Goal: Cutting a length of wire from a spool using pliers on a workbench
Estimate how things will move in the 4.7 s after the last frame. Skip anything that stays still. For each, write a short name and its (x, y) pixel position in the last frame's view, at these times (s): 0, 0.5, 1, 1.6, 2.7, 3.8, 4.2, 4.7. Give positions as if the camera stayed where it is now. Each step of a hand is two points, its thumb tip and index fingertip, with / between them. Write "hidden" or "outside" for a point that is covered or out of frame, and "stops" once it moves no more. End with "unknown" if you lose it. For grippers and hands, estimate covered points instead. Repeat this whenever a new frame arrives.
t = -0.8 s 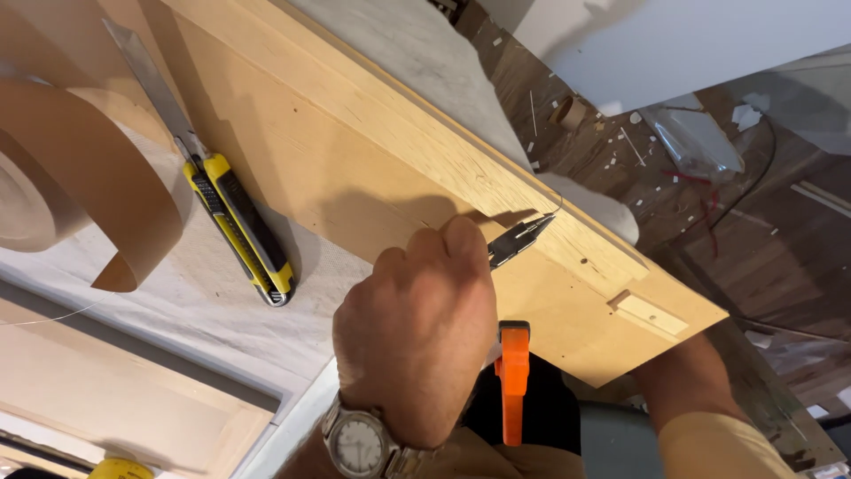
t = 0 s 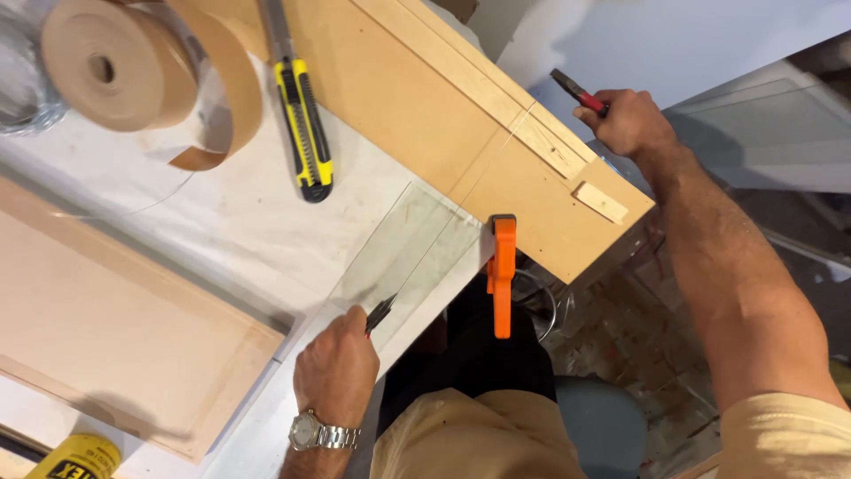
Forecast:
small red-handled needle-nose pliers: (378, 314) (373, 365) (366, 392) (366, 395) outside (177, 445) (187, 435) (166, 474)
red and black cutting pliers: (582, 96) (593, 83) (609, 84) (611, 113) (405, 306) (333, 283) stops
length of thin wire: (459, 208) (442, 254) (427, 285) (418, 300) (268, 428) (97, 418) (117, 420) (127, 451)
left hand: (346, 343)/(357, 336) (344, 395)/(355, 386) (348, 426)/(357, 423) (352, 426)/(359, 424) outside outside (173, 470)/outside outside
right hand: (578, 109)/(591, 119) (583, 103)/(602, 107) (599, 107)/(630, 119) (593, 133)/(617, 165) (401, 330)/(428, 315) (308, 302)/(323, 243) outside (54, 413)/(58, 412)

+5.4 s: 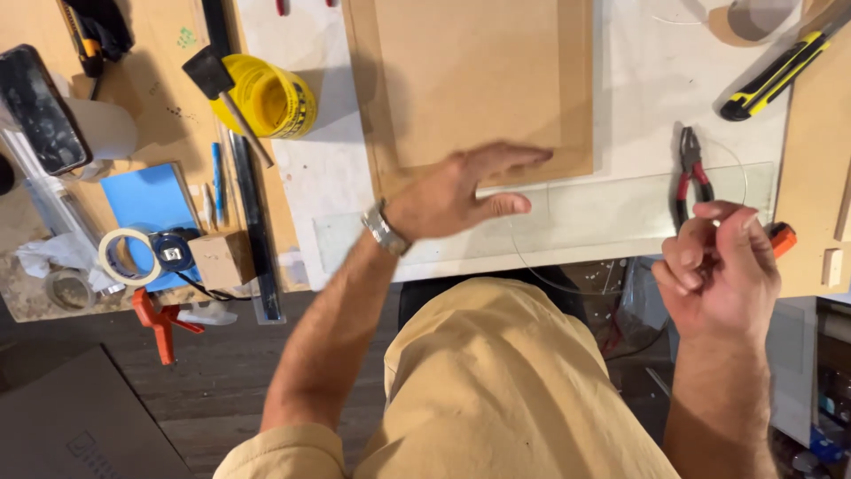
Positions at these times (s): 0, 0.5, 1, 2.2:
length of thin wire: (592, 291) (499, 259) (517, 108) outside
left hand: (523, 200)/(543, 151) (453, 240)/(465, 232) (413, 167)/(421, 155) (526, 100)/(528, 97)
right hand: (742, 210)/(701, 213) (596, 214)/(571, 206) (603, 200)/(555, 196) outside

